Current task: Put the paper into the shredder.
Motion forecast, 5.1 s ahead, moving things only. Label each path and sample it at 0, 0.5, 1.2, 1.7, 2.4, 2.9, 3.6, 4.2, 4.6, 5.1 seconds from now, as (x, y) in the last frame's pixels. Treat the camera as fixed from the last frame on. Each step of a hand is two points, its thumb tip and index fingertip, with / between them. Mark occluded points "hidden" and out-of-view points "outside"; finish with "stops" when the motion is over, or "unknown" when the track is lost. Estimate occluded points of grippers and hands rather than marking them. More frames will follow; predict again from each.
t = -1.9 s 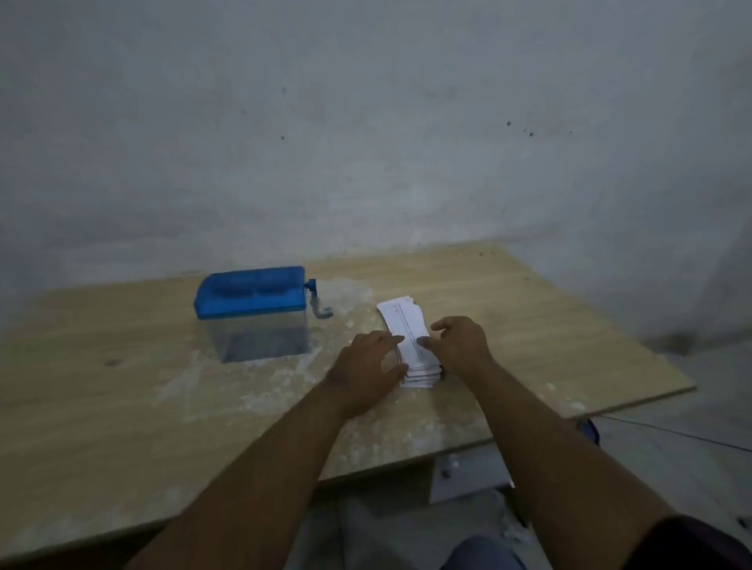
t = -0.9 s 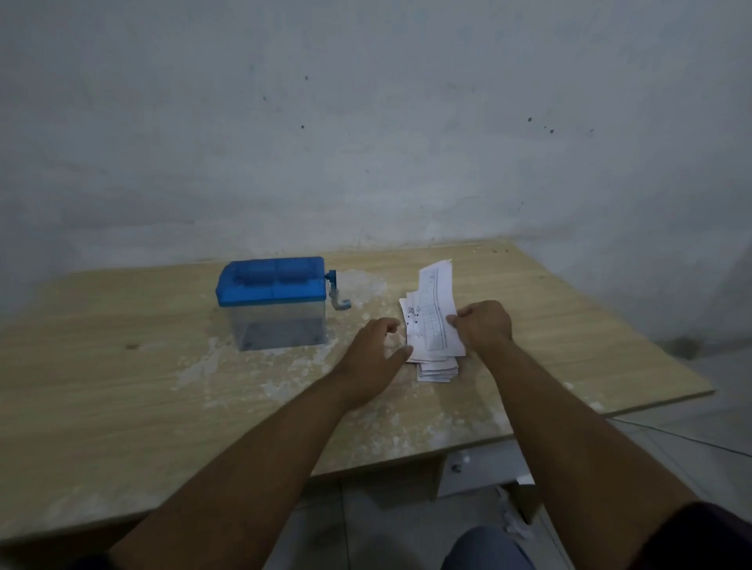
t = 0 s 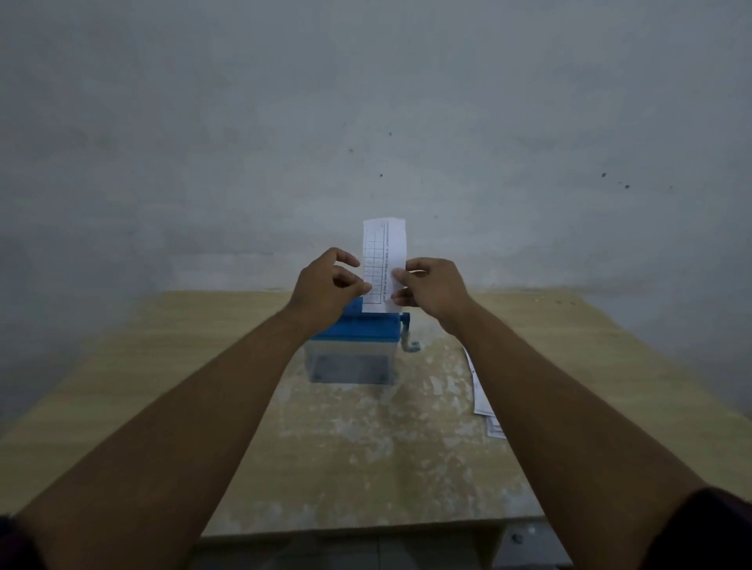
white paper strip with printed table: (383, 266) (350, 256) (342, 281) (342, 282) (341, 295) (342, 297) (342, 297) (340, 296) (339, 294) (339, 282)
grey shredder crank handle: (408, 338) (408, 338) (408, 338) (408, 338) (406, 336) (409, 325) (407, 304) (408, 336) (409, 337) (409, 302)
left hand: (368, 286)/(354, 270) (324, 299)/(333, 299) (321, 298)/(333, 293) (353, 312)/(346, 296) (351, 315)/(344, 304) (352, 313)/(351, 307) (356, 316)/(350, 310) stops
right hand: (395, 273)/(397, 274) (365, 285)/(370, 279) (354, 287)/(358, 284) (361, 291)/(361, 287) (407, 314)/(411, 335) (413, 336)/(413, 332) (409, 280)/(413, 292) (416, 338)/(416, 346) (420, 347)/(417, 346) (420, 280)/(419, 289)

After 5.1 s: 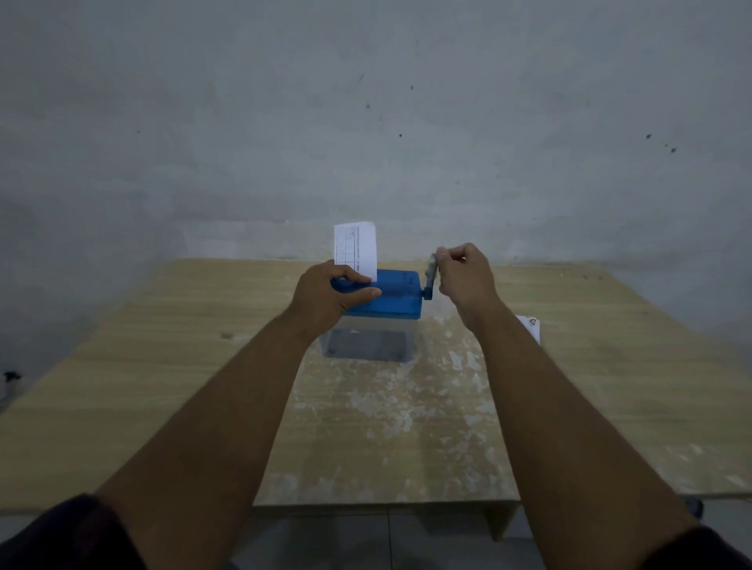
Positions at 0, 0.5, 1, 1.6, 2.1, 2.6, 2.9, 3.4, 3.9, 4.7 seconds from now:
white paper strip with printed table: (356, 250) (352, 244) (351, 250) (350, 258) (351, 263) (353, 267) (353, 269) hidden hidden hidden
grey shredder crank handle: (431, 274) (429, 298) (431, 314) (428, 275) (428, 315) (434, 284) (430, 276) (428, 314) (434, 291) (429, 312)
right hand: (444, 250)/(442, 260) (428, 286)/(428, 298) (441, 321)/(437, 321) (435, 247)/(439, 259) (433, 321)/(429, 326) (451, 275)/(440, 270) (436, 255)/(437, 264) (436, 327)/(432, 326) (446, 281)/(438, 283) (436, 313)/(432, 323)

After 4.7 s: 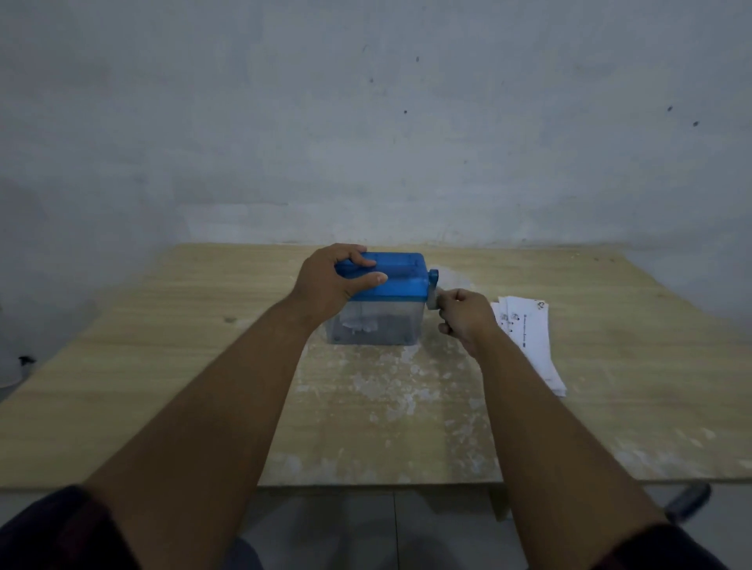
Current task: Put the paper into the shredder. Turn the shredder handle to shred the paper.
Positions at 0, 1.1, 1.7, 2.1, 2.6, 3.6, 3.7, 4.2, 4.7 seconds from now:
white paper strip with bold text and pictures: (528, 333) (530, 335) (521, 337) (524, 341) (529, 339) (502, 295) (506, 261) (430, 217) (347, 182)
left hand: (384, 278)/(371, 272) (478, 364)/(482, 342) (477, 370)/(480, 336) (475, 361)/(475, 342) (486, 319)/(483, 356) (491, 314)/(479, 320) (494, 308)/(478, 307) (403, 255)/(407, 236) (342, 255)/(347, 237)
right hand: (441, 296)/(437, 306) (492, 369)/(505, 342) (518, 366)/(505, 347) (504, 359)/(499, 359) (512, 346)/(513, 345) (501, 318)/(531, 298) (501, 304)/(529, 286) (424, 266)/(426, 235) (374, 258)/(368, 230)

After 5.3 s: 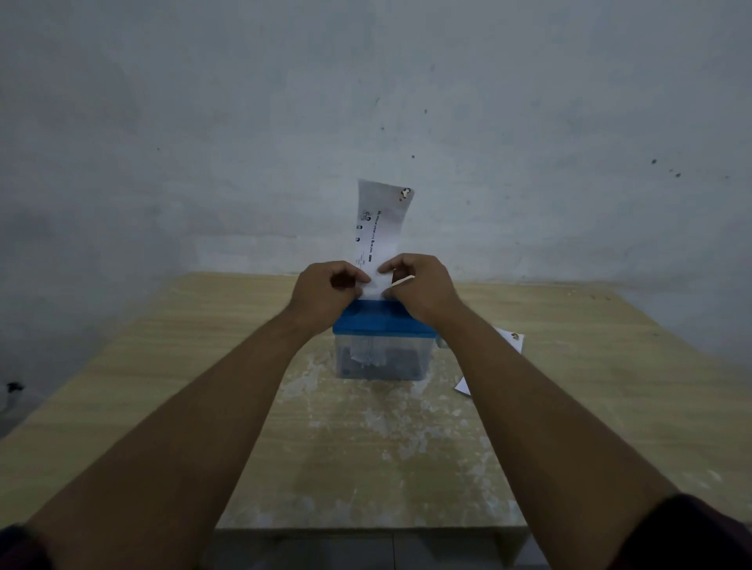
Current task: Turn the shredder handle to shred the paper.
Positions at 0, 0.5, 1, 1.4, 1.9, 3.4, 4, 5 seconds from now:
white paper strip with bold text and pictures: (380, 237) (368, 248) (373, 290) (373, 291) (376, 292) (387, 287) (391, 278) (398, 277)
grey shredder crank handle: (442, 342) (442, 342) (445, 331) (449, 339) (455, 314) (458, 319) (447, 316) (448, 299)
left hand: (357, 293)/(365, 284) (384, 306)/(377, 292) (383, 310)/(374, 298) (381, 311)/(374, 299) (383, 311)/(375, 304) (393, 310)/(382, 305) (395, 314)/(380, 305) (395, 316)/(380, 307)
right hand: (386, 298)/(384, 277) (385, 296)/(379, 275) (454, 317)/(440, 332) (456, 346)/(453, 349) (469, 302)/(460, 308) (463, 311)/(454, 315) (446, 304)/(445, 313) (452, 274)/(452, 283)

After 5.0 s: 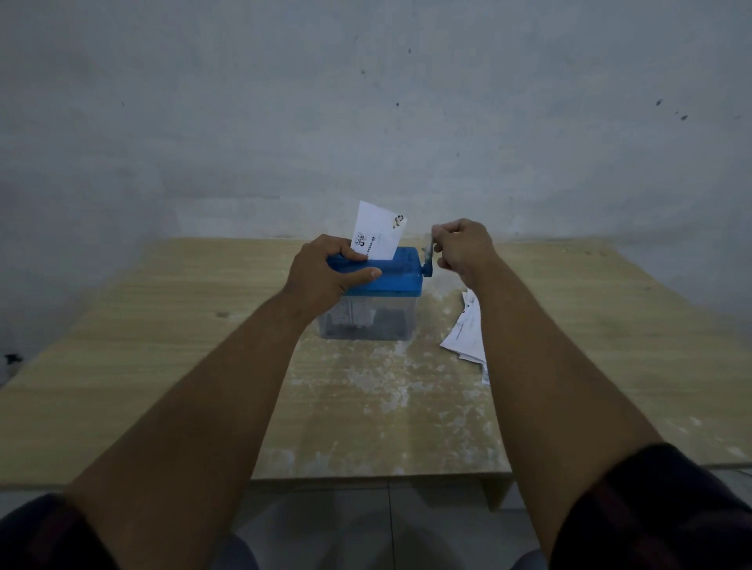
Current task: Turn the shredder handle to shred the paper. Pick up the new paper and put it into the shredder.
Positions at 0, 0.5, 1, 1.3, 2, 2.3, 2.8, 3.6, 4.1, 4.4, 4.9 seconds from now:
white paper strip with bold text and pictures: (377, 232) (380, 239) (383, 244) (382, 249) (374, 256) hidden hidden hidden hidden hidden hidden
white paper strip with faint text: (465, 333) (465, 333) (465, 333) (465, 333) (465, 333) (465, 333) (465, 333) (465, 333) (465, 333) (465, 333) (546, 346)
grey shredder crank handle: (429, 253) (431, 293) (433, 253) (431, 277) (432, 258) (431, 272) (435, 275) (428, 289) (432, 294) stops
left hand: (375, 272)/(360, 263) (375, 272)/(358, 262) (372, 273)/(358, 265) (374, 274)/(359, 265) (374, 275)/(358, 265) (376, 275)/(362, 266) (374, 275)/(357, 266) (375, 276)/(360, 268) (381, 273)/(366, 266) (407, 320)/(405, 315) (447, 357)/(451, 343)
right hand: (437, 228)/(437, 237) (438, 305)/(435, 310) (443, 230)/(440, 241) (436, 281)/(434, 283) (444, 242)/(438, 248) (436, 261)/(436, 271) (444, 276)/(439, 282) (431, 293)/(433, 304) (453, 317)/(450, 316) (468, 340)/(470, 332) (476, 346)/(469, 352)

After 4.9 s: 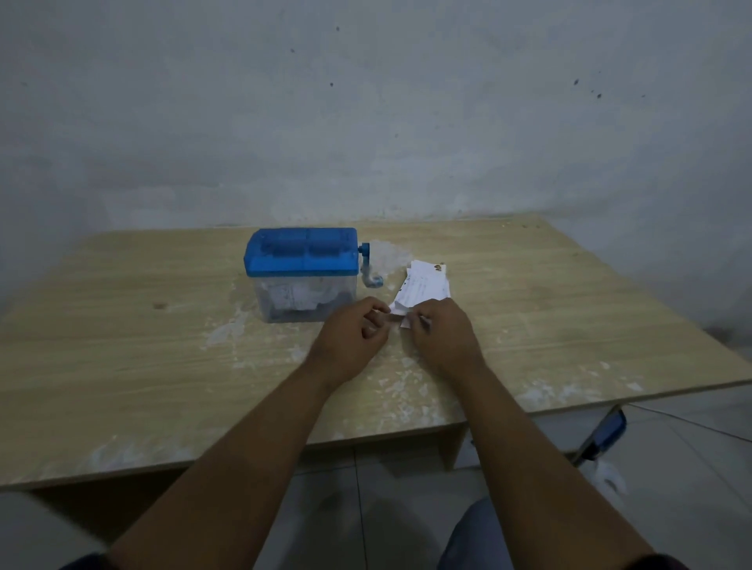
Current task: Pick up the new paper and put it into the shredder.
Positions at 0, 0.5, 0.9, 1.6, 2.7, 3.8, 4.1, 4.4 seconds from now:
white paper strip with faint text: (421, 288) (409, 299) (339, 243) (199, 199) (217, 180) (238, 214) (234, 213) (227, 205)
grey shredder crank handle: (369, 270) (369, 270) (369, 270) (369, 270) (369, 270) (362, 244) (363, 229) (367, 232)
left hand: (387, 328)/(390, 314) (371, 282)/(388, 316) (371, 261)/(377, 266) (297, 225)/(302, 213) (304, 233)/(301, 225) (306, 246)/(298, 240) (308, 246)/(299, 243) (314, 250)/(301, 244)
right hand: (415, 316)/(409, 322) (414, 305)/(416, 305) (394, 286)/(398, 272) (333, 229)/(330, 198) (324, 230)/(319, 198) (381, 233)/(376, 235) (373, 200)/(377, 214) (370, 206)/(374, 222)

